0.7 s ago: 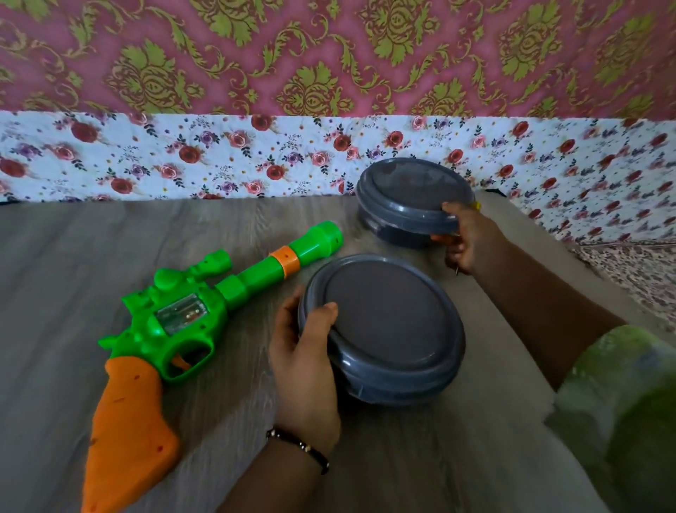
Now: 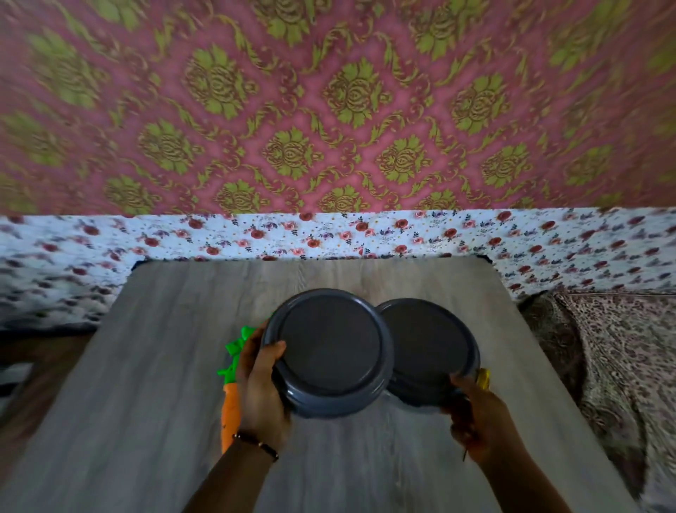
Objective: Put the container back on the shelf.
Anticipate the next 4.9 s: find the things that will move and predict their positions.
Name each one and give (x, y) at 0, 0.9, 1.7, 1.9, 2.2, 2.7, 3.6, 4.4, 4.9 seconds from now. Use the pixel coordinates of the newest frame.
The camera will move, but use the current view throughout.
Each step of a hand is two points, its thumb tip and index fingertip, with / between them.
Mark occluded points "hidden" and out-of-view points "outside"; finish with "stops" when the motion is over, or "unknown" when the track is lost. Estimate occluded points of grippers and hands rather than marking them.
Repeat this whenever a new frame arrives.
round container with gray lid: (328, 351) (126, 399) outside outside hidden outside outside outside outside
round container with gray lid: (425, 350) (348, 358) (239, 358) (141, 372) outside outside outside outside outside
small yellow screwdriver: (482, 385) (397, 403) (272, 395) (137, 418) outside outside outside outside outside
left hand: (286, 338)/(284, 322) (141, 364)/(147, 339) outside outside outside outside outside outside outside
right hand: (449, 378)/(454, 393) (364, 394)/(366, 405) (238, 390)/(243, 407) (106, 417)/(107, 438) outside outside outside outside outside

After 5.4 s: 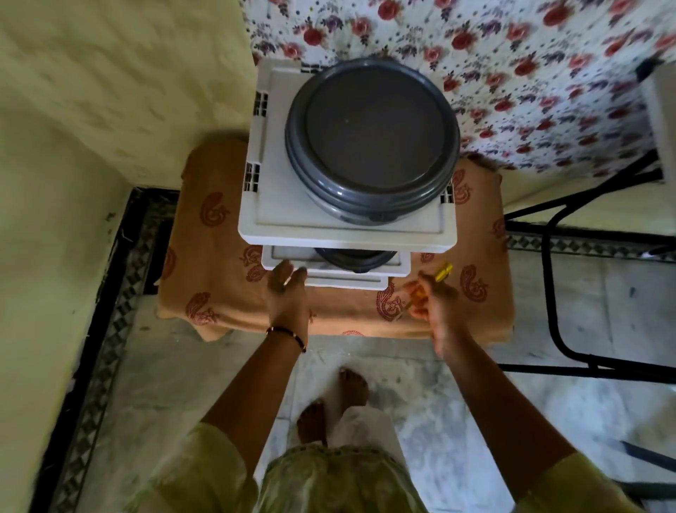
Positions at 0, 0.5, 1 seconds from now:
small yellow screwdriver: (437, 278) (285, 241) (272, 162)
left hand: (303, 272)/(302, 270) (280, 268)/(234, 225) (275, 281)/(239, 228)
right hand: (417, 275)/(403, 289) (288, 262)/(261, 226) (260, 202)/(259, 154)

